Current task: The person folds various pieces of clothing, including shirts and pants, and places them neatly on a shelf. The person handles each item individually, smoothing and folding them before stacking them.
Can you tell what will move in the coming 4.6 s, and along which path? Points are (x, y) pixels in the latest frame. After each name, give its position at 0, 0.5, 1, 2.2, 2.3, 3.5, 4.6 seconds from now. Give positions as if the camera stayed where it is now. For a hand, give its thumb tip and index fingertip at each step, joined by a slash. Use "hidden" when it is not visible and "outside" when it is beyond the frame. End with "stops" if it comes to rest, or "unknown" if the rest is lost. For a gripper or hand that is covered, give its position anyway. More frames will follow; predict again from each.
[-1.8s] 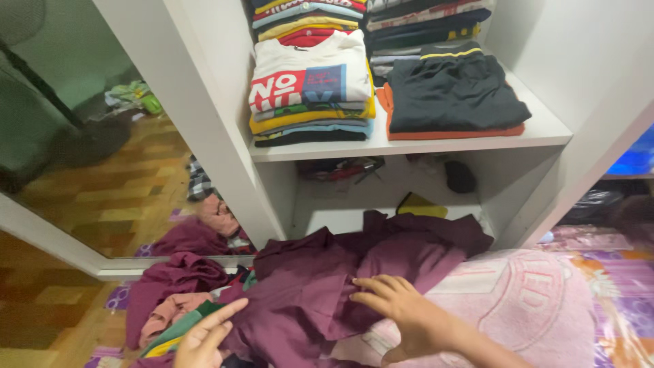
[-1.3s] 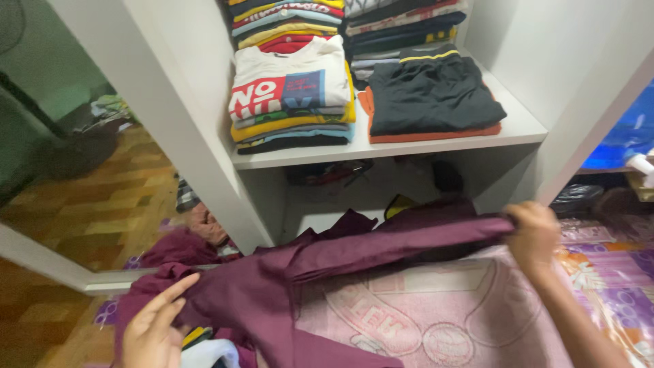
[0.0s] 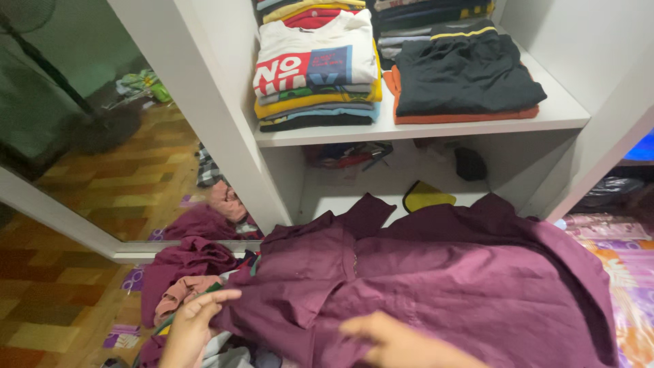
maroon long-sleeved shirt: (414, 281) (424, 296) (419, 298) (439, 300) (444, 301) (458, 313) (437, 283)
left hand: (218, 304)/(235, 296) (248, 311)/(249, 304) (258, 309)/(252, 282) (264, 284)/(259, 278) (256, 287)/(255, 280) (230, 304)/(223, 283) (237, 282)/(241, 277)
right hand: (368, 353)/(352, 334) (467, 270)/(456, 263) (560, 298)/(555, 285) outside/(652, 269) outside outside outside

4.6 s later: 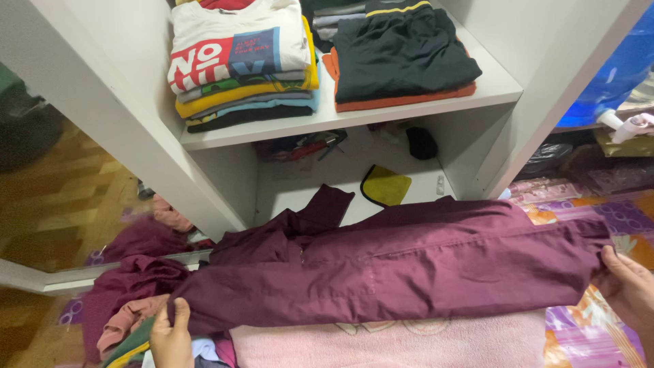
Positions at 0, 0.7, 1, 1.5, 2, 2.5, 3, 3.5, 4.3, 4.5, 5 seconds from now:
maroon long-sleeved shirt: (388, 268) (391, 294) (365, 283) (355, 264) (334, 254) (349, 263) (360, 268) (359, 264) (381, 287) stops
left hand: (181, 300)/(186, 293) (194, 334)/(183, 323) (213, 272)/(201, 256) (228, 247)/(216, 242) (230, 254)/(222, 250) (210, 269)/(213, 258) (228, 260)/(221, 249) (188, 255)/(191, 246) (193, 309)/(195, 299) (193, 305)/(195, 298) (193, 304)/(194, 297)
right hand: (608, 250)/(587, 250) (592, 286)/(592, 272) (481, 226)/(478, 209) (319, 219)/(319, 204) (317, 221)/(323, 207) (391, 229)/(382, 217) (375, 227)/(372, 215) (443, 198)/(444, 196) (567, 282)/(555, 252) (579, 250)/(576, 232) (540, 200)/(548, 207)

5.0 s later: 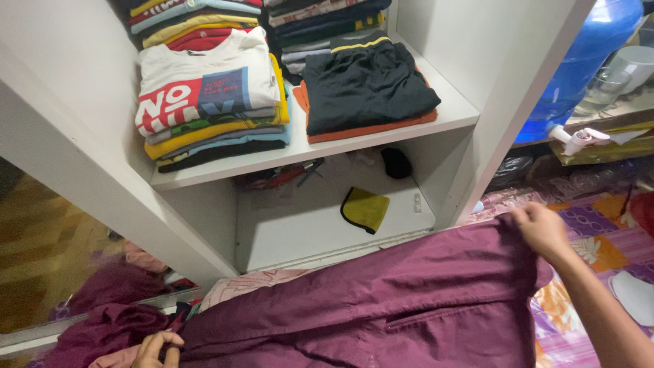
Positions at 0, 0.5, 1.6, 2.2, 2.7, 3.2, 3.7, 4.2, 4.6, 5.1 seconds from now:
maroon long-sleeved shirt: (373, 305) (380, 309) (358, 308) (323, 318) (416, 317) (426, 308) (415, 305) (356, 313) (380, 310) (403, 305)
left hand: (175, 343)/(176, 335) (172, 336)/(174, 331) (183, 321)/(185, 314) (96, 306)/(99, 285) (430, 248)/(407, 232) (377, 292)/(369, 277) (328, 299)/(312, 296) (270, 317)/(259, 304) (313, 298)/(296, 276) (425, 283)/(412, 259)
right hand: (512, 208)/(520, 214) (564, 258)/(554, 251) (350, 348)/(348, 303) (284, 329)/(287, 292) (468, 259)/(431, 251) (469, 267)/(476, 263) (424, 301)/(452, 259) (334, 316)/(346, 271) (360, 299)/(337, 282) (434, 332)/(426, 310)

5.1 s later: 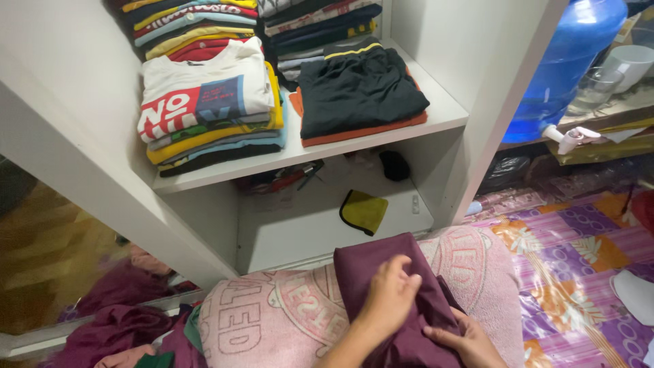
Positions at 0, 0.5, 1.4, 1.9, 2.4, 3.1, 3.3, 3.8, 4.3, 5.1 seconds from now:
maroon long-sleeved shirt: (399, 302) (400, 306) (313, 317) (309, 309) (310, 313) (317, 305) (295, 271) (201, 69) (209, 85) (208, 96)
left hand: (419, 279)/(406, 256) (368, 256)/(360, 254) (255, 322)/(248, 325) (256, 279)/(248, 279) (248, 279)/(247, 274) (275, 308)/(267, 318) (241, 268)/(234, 286) (126, 49)/(126, 77) (142, 76)/(148, 94) (201, 78)/(189, 71)
right hand: (429, 329)/(423, 307) (441, 338)/(466, 316) (337, 265)/(336, 251) (356, 298)/(362, 287) (355, 274)/(359, 256) (356, 293)/(355, 283) (345, 254)/(344, 237) (244, 34)/(243, 32) (249, 51)/(255, 50) (214, 87)/(223, 66)

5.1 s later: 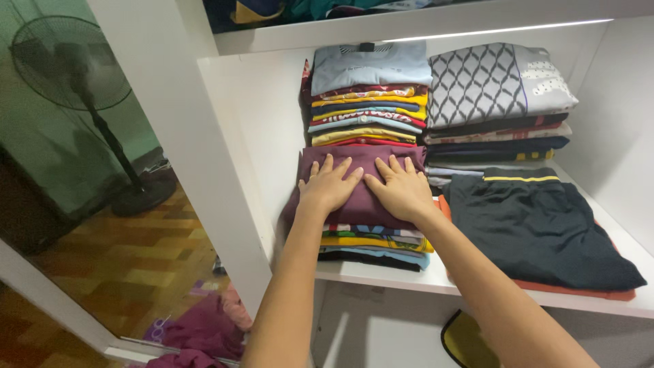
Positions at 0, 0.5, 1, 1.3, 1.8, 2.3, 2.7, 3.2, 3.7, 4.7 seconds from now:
magenta pants: (184, 362) (184, 362) (184, 362) (184, 362) outside (205, 367) outside outside outside outside
left hand: (361, 172)/(348, 158) (350, 216)/(329, 189) outside/(263, 359) (213, 362)/(182, 350) (214, 346)/(190, 339) (169, 347)/(172, 324) (254, 356)/outside outside outside/(238, 356) outside
right hand: (368, 180)/(379, 159) (384, 185)/(390, 171) outside/(314, 367) outside outside outside outside outside outside outside

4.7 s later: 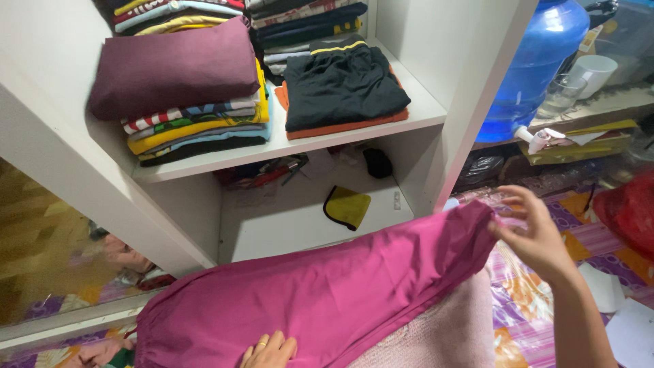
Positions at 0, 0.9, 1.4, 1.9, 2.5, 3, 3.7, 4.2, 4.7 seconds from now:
magenta pants: (322, 296) (311, 287) (276, 222) (321, 293) (327, 297) (359, 289) (295, 297) (284, 304) (273, 308)
left hand: (302, 359)/(289, 350) (245, 322)/(263, 315) (149, 279)/(145, 262) outside/(230, 365) outside outside/(322, 367) (306, 309)/(307, 300) (221, 323)/(219, 299) (189, 332)/(169, 310)
right hand: (493, 228)/(502, 196) (476, 236)/(462, 223) (469, 150)/(455, 136) (516, 271)/(500, 256) (477, 244)/(472, 246) (544, 190)/(535, 189) (328, 257)/(332, 226) (324, 341)/(302, 309) (323, 354)/(304, 299)

